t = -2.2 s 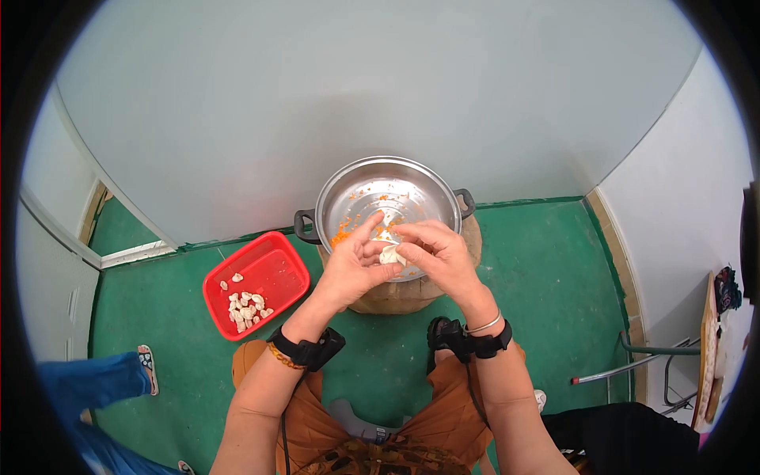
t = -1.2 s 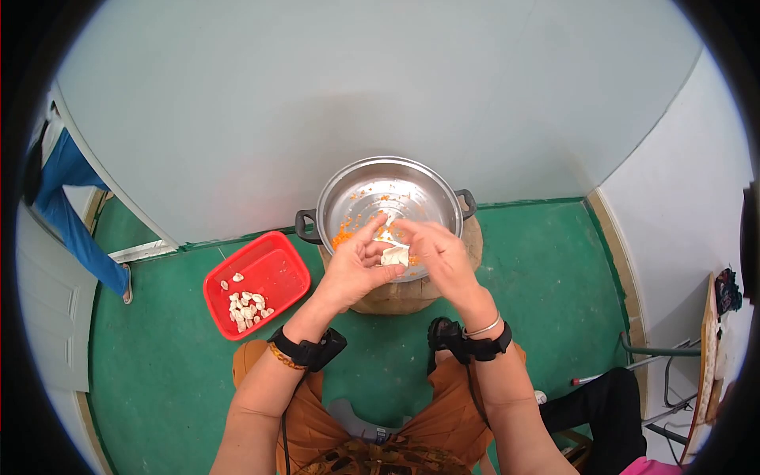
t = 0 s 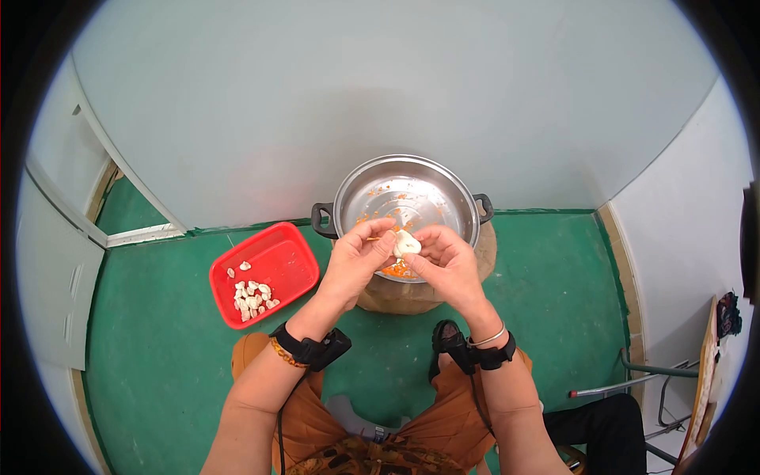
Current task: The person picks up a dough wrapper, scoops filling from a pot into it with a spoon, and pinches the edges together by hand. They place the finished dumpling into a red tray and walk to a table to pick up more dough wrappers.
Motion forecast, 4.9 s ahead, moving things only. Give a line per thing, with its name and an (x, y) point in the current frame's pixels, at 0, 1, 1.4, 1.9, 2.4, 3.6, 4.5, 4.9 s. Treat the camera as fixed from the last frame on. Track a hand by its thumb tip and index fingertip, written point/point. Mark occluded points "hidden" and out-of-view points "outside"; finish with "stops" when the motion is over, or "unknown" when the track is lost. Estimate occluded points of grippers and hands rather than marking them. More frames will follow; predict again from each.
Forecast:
white folded dumpling: (405, 243) (410, 243) (414, 241) (366, 217) (268, 299) (262, 295) stops
left hand: (390, 234)/(395, 228) (406, 250)/(408, 233) (410, 250)/(414, 231) (364, 228)/(365, 213) (266, 294)/(262, 292) (130, 278)/(129, 269) (203, 451)/(182, 433) (189, 420)/(171, 400)
right hand: (410, 256)/(414, 238) (422, 244)/(418, 237) (420, 245)/(419, 231) (425, 241)/(421, 235) (446, 249)/(444, 242) (334, 315)/(326, 299) (166, 402)/(157, 381) (164, 346)/(167, 321)

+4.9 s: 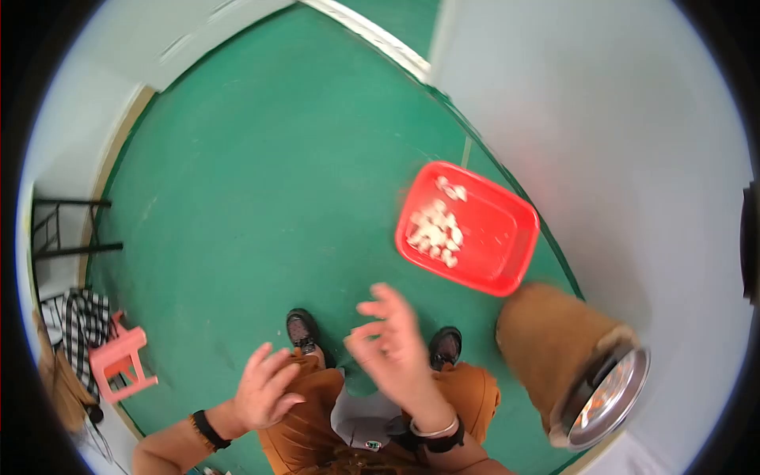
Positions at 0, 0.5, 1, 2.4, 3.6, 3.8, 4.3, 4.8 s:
left hand: (302, 400)/(294, 369) (207, 423)/(207, 406) outside/(151, 466) unknown
right hand: (360, 338)/(387, 288) (97, 444)/(88, 412) (42, 336)/(51, 316) unknown

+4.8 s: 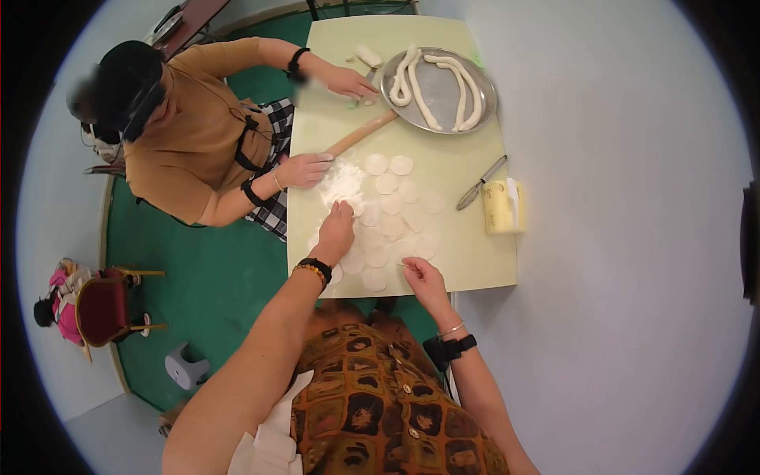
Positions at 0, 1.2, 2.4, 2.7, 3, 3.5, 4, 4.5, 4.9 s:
round dough wrapper: hidden (311, 233) (340, 206) (350, 204) (355, 207) (365, 212) (356, 212) (356, 221) (355, 220)
round dough wrapper: hidden hidden hidden hidden hidden (383, 209) (372, 215) (366, 204) (360, 213)
left hand: (349, 217)/(347, 212) (313, 229)/(320, 226) (339, 200)/(340, 195) (356, 208)/(350, 199) (357, 220)/(357, 206) (364, 206)/(368, 201) (356, 213)/(354, 209) (355, 209)/(363, 210) (351, 208)/(360, 210)
right hand: (406, 270)/(406, 262) (363, 207)/(367, 204) (372, 213)/(374, 215) (363, 213)/(366, 213) (357, 230)/(361, 229) (387, 208)/(383, 207) (373, 213)/(370, 208) (373, 207)/(367, 204) (359, 212)/(355, 210)

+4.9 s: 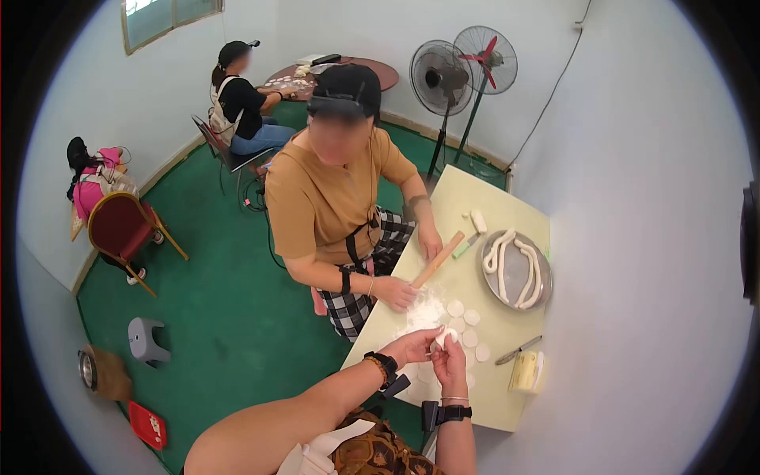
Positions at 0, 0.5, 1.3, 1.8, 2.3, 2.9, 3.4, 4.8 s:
round dough wrapper: (439, 340) (429, 339) (283, 365) (166, 389) (117, 387) (94, 404) (81, 399) (86, 389)
round dough wrapper: (450, 336) (448, 338) (302, 358) (169, 383) (115, 378) (93, 394) (81, 391) (79, 356)
left hand: (443, 330)/(446, 334) (427, 330)/(429, 328) (285, 368)/(287, 358) (162, 392)/(162, 383) (119, 388)/(117, 385) (93, 402)/(95, 402) (79, 396)/(82, 398) (86, 390)/(87, 391)
right hand: (450, 335)/(447, 333) (445, 337)/(444, 334) (288, 369)/(296, 359) (162, 391)/(164, 385) (113, 387)/(114, 382) (92, 398)/(93, 396) (81, 395)/(81, 393) (78, 358)/(79, 358)

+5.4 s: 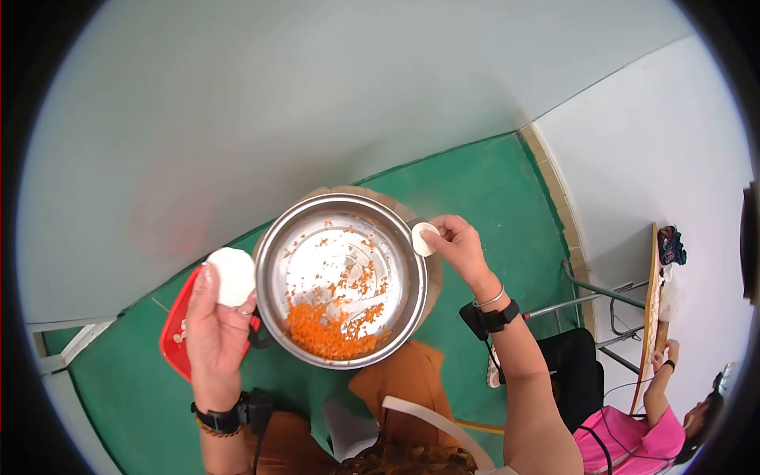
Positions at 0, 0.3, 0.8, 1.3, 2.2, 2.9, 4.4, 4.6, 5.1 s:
white spoon: (355, 308) (355, 308) (353, 314) (350, 315) (329, 326) (344, 340) (330, 356) (337, 356) (370, 358)
round dough wrapper: (230, 275) (233, 285) (262, 372) (284, 408) (269, 330) (278, 325) (304, 327) (303, 327) (301, 322)
left hand: (204, 269)/(220, 257) (208, 281)/(223, 263) (253, 379)/(246, 353) (278, 414)/(271, 392) (257, 333)/(256, 313) (266, 330)/(264, 307) (286, 325)/(296, 306) stops
right hand: (426, 234)/(431, 227) (431, 235)/(440, 219) (389, 314)/(382, 302) (378, 314)/(374, 301) (342, 332)/(338, 321) (349, 340)/(348, 329) (353, 377)/(351, 374) (361, 377)/(360, 373) (384, 379)/(383, 373)

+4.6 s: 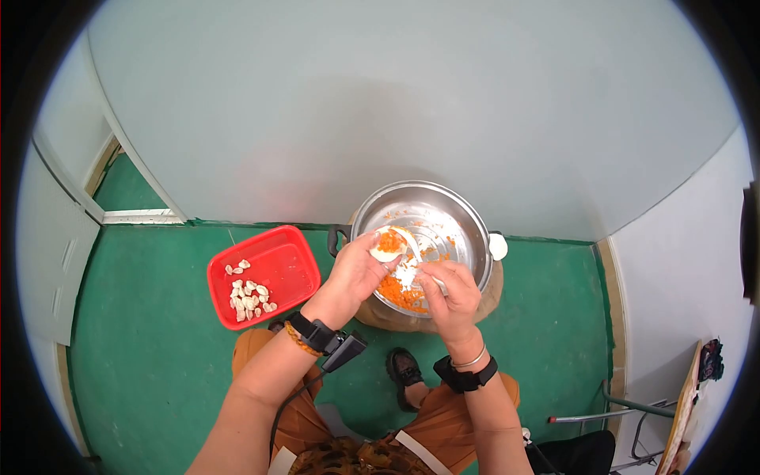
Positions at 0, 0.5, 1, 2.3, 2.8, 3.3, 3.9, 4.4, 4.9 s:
white spoon: (413, 248) (431, 282) (412, 290) (423, 298) stops
round dough wrapper: (387, 243) (389, 238) (389, 247) (410, 273) (417, 272) (422, 272) (433, 267) (428, 263) (426, 266)
left hand: (378, 233)/(392, 225) (379, 228)/(391, 222) (382, 237)/(395, 231) (415, 262)/(425, 261) (420, 259)/(429, 267) (434, 283)/(436, 264) (424, 265)/(430, 255) (417, 258)/(423, 251) (419, 260)/(425, 255)
right hand: (422, 277)/(426, 265) (433, 306)/(437, 298) (406, 319)/(415, 301) (426, 280)/(428, 268) (431, 281)/(430, 267) (438, 273)/(436, 269) (444, 268)/(442, 254) (437, 272)/(436, 261) (437, 273)/(437, 267)

